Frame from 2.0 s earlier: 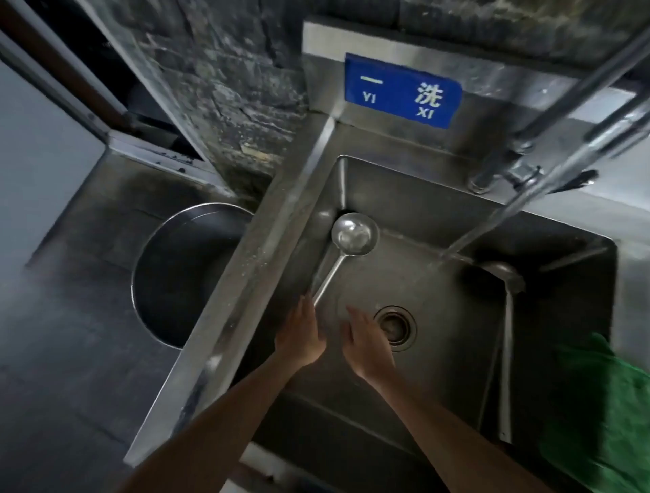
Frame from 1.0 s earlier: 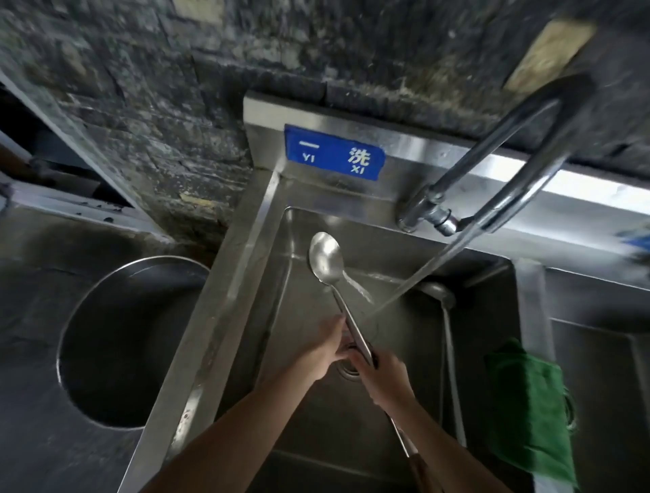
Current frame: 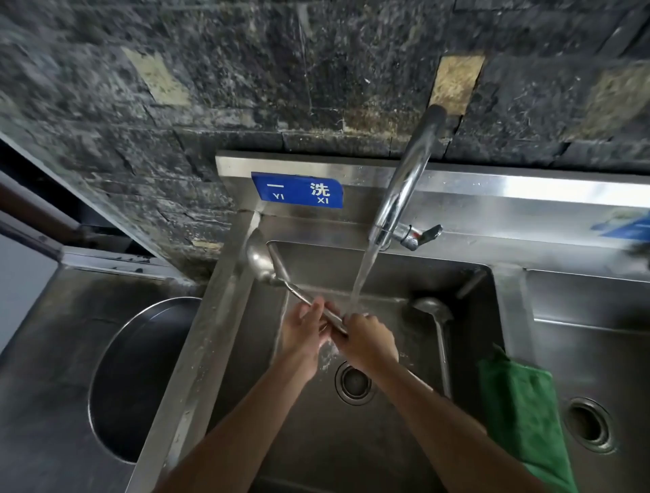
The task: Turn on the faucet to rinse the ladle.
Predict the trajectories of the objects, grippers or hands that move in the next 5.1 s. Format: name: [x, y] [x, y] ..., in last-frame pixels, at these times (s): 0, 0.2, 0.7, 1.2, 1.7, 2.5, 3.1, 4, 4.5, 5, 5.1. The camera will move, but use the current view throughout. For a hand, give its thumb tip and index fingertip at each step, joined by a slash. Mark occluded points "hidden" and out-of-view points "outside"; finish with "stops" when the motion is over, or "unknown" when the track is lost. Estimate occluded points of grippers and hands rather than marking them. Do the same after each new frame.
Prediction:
steel ladle with wooden handle: [330, 316] [319, 310] [336, 327] [352, 324] [384, 391] [394, 383] [397, 396] [380, 384] [366, 363] [362, 339] [344, 325]
left hand: [320, 303]/[325, 307] [288, 282]/[290, 287] [348, 325]/[354, 340] [355, 318]/[372, 340] [353, 315]/[350, 319] [353, 299]/[348, 320] [342, 395]/[336, 408] [327, 367]/[330, 357] [347, 353]/[349, 351] [337, 332]/[340, 300] [317, 322]/[315, 305]
right hand: [331, 327]/[345, 331] [373, 360]/[391, 367] [353, 357]/[353, 359] [369, 376]/[368, 369] [384, 412]/[396, 424] [393, 394]/[413, 399] [405, 409]/[404, 423] [381, 395]/[385, 409] [361, 364]/[367, 368] [361, 344]/[378, 359] [351, 335]/[364, 348]

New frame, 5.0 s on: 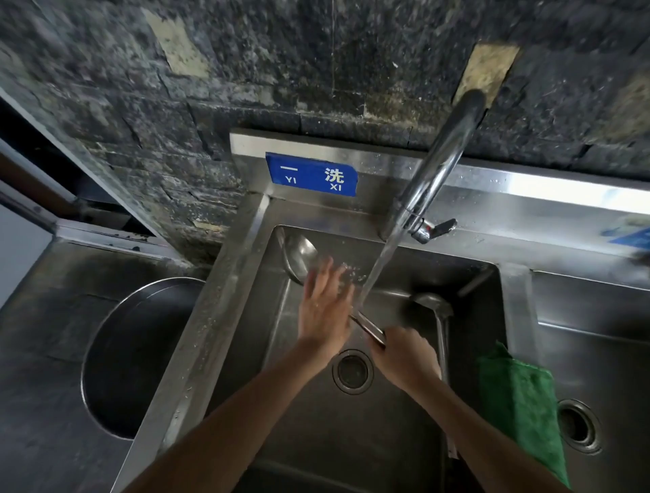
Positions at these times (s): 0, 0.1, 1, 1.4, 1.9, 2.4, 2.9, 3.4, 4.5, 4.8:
steel ladle with wooden handle: [369, 326] [353, 311] [334, 286] [369, 322] [405, 385] [390, 378] [382, 382] [383, 366] [321, 368] [294, 355]
left hand: [344, 318]/[349, 287] [326, 306]/[325, 290] [308, 255]/[324, 265] [381, 334]/[390, 336] [365, 374]/[365, 352] [361, 332]/[355, 293] [357, 303]/[353, 302] [367, 340]/[391, 355] [326, 354]/[331, 363] [297, 345]/[305, 352]
right hand: [368, 332]/[384, 347] [359, 322]/[371, 336] [349, 310]/[359, 309] [375, 342]/[374, 338] [411, 392]/[414, 388] [392, 387]/[397, 399] [376, 381]/[383, 408] [372, 373]/[368, 368] [318, 370]/[307, 380] [286, 364]/[274, 373]

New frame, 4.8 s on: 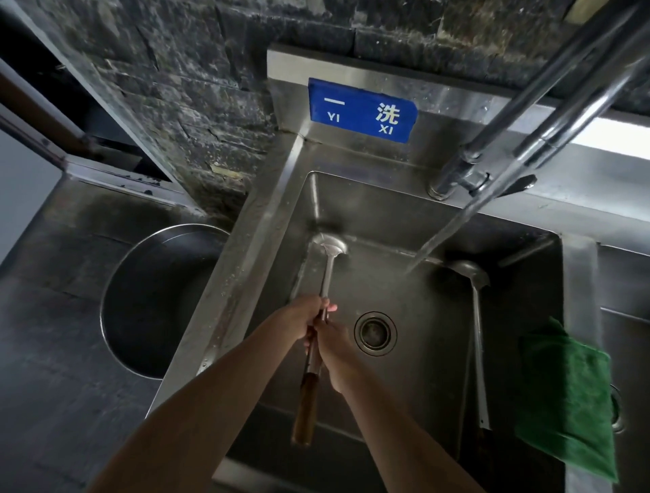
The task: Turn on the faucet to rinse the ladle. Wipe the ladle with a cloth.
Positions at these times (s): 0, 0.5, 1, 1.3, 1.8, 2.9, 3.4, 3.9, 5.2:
steel ladle with wooden handle: [323, 313] [304, 294] [303, 297] [305, 294] [321, 290] stops
green cloth: [565, 398] [565, 398] [565, 398] [565, 398] [565, 398] [565, 398] [565, 398] hidden [576, 406]
chrome faucet lever: [518, 185] [518, 185] [518, 185] [518, 185] [518, 185] [522, 182] [511, 180] [503, 183] [506, 183]
left hand: [326, 302]/[335, 310] [297, 303]/[296, 305] [297, 311]/[291, 311] [305, 310]/[295, 306] [399, 199]/[396, 190] [478, 149]/[467, 146] [464, 155]/[463, 160] [449, 160]/[445, 156] [587, 359]/[555, 324]
right hand: [316, 321]/[303, 329] [288, 330]/[278, 330] [282, 337]/[274, 341] [302, 331]/[295, 336] [446, 269]/[446, 268] [514, 181]/[516, 188] [519, 186]/[509, 183] [515, 192]/[531, 170] [604, 432]/[580, 451]

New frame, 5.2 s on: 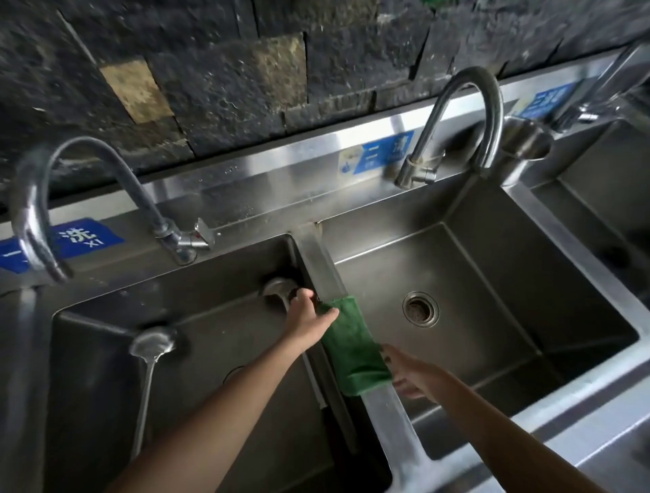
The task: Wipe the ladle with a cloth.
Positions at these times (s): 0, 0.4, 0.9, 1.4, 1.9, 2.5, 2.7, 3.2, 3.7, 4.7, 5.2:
green cloth: [353, 346] [369, 341] [369, 344] [398, 311] [239, 436] outside outside hidden hidden outside [174, 394]
left hand: [336, 311]/[314, 299] [356, 320]/[342, 304] [344, 324]/[347, 316] [370, 315]/[384, 306] [262, 313]/[284, 290] [81, 378]/[153, 339] [89, 400]/[146, 360] [108, 392]/[71, 261] [128, 331]/[159, 300] [202, 316]/[208, 300] [190, 267]/[241, 292]
right hand: [380, 347]/[380, 371] [383, 333]/[383, 331] [383, 310]/[384, 306] [412, 231]/[406, 227] [351, 251]/[354, 207] [260, 378]/[251, 312] [278, 370]/[246, 370] [275, 372]/[277, 256] [307, 266]/[296, 234] [268, 234]/[278, 268] [180, 390]/[236, 267]

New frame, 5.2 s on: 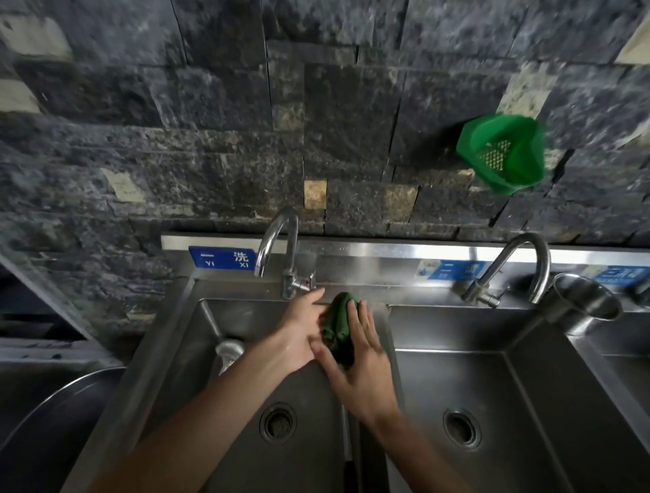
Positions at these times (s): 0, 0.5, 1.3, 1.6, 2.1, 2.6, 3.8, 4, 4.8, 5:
steel ladle with dark wooden handle: [346, 437] [346, 437] [342, 415] [332, 411] [312, 400] [296, 331] [286, 47] outside outside outside
green cloth: [338, 325] [349, 381] [338, 432] [326, 431] [300, 453] [281, 382] outside [245, 101] [258, 8] outside
left hand: [327, 291]/[348, 315] [322, 361]/[346, 377] [358, 490]/[349, 486] [341, 476]/[343, 478] outside [266, 458]/[262, 450] [222, 252]/[203, 234] [218, 224]/[193, 204] [218, 196]/[214, 203] [218, 216]/[199, 214]
right hand: [315, 343]/[352, 299] [347, 381]/[348, 364] [340, 447]/[342, 420] [323, 448]/[325, 418] [275, 478]/[268, 450] [274, 406]/[262, 367] outside [219, 179]/[166, 107] [292, 3]/outside outside

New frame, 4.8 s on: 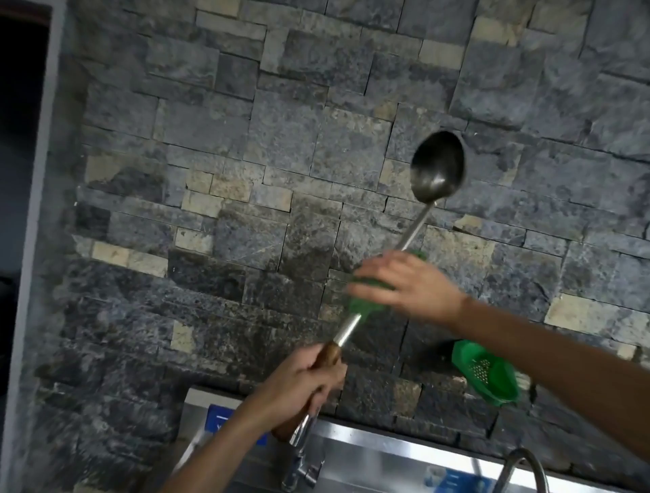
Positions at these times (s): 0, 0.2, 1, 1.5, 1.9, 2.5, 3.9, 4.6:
steel ladle with dark wooden handle: [378, 280] [388, 284] [371, 293] [330, 277] [325, 283] [316, 331] [341, 361] [317, 445]
green cloth: [373, 293] [418, 244] [347, 350] [322, 437] [312, 468] [316, 421] [342, 361] [353, 343]
left hand: [345, 374]/[339, 377] [328, 384]/[316, 381] [375, 285]/[382, 312] [331, 259]/[341, 275] [327, 258]/[327, 292] [315, 275]/[318, 323] [367, 394]/[355, 381] [359, 376]/[350, 388]
right hand: [384, 290]/[351, 281] [434, 249]/[410, 225] [339, 353]/[318, 361] [317, 489]/outside [314, 465]/outside [317, 393]/[291, 404] [351, 343]/[328, 344] [368, 327]/[337, 328]

